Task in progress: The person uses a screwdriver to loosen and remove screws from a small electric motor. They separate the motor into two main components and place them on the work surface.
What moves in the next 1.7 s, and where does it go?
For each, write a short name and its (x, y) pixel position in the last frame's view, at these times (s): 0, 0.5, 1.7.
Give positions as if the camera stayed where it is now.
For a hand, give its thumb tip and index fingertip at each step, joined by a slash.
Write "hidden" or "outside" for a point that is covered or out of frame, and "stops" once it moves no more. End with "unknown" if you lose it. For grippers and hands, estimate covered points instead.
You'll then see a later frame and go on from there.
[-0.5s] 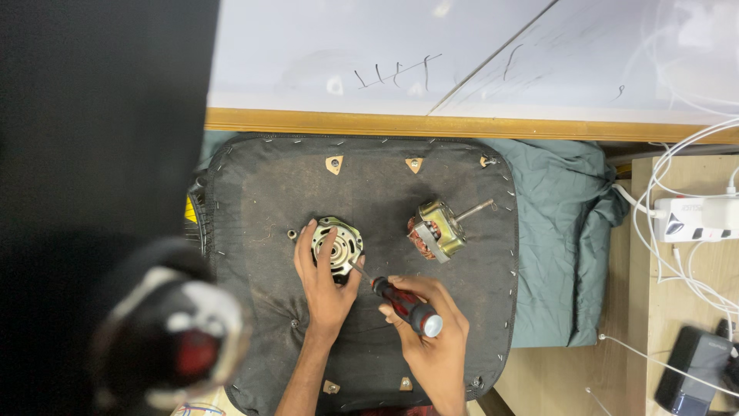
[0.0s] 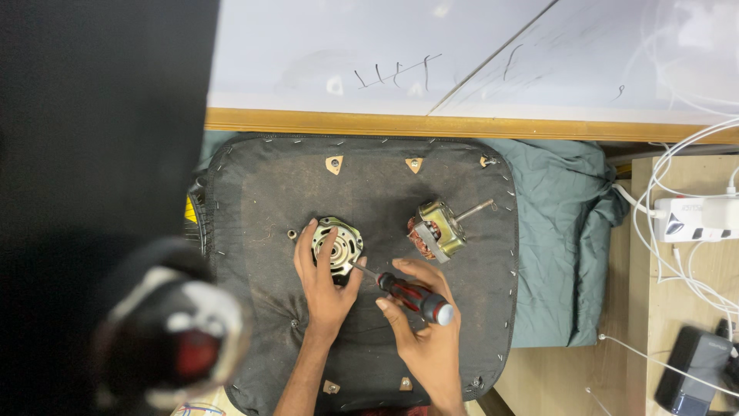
red and black screwdriver: (409, 296) (404, 294) (407, 277)
right hand: (380, 302)/(400, 272) (378, 298)/(393, 272) (385, 289)/(402, 256)

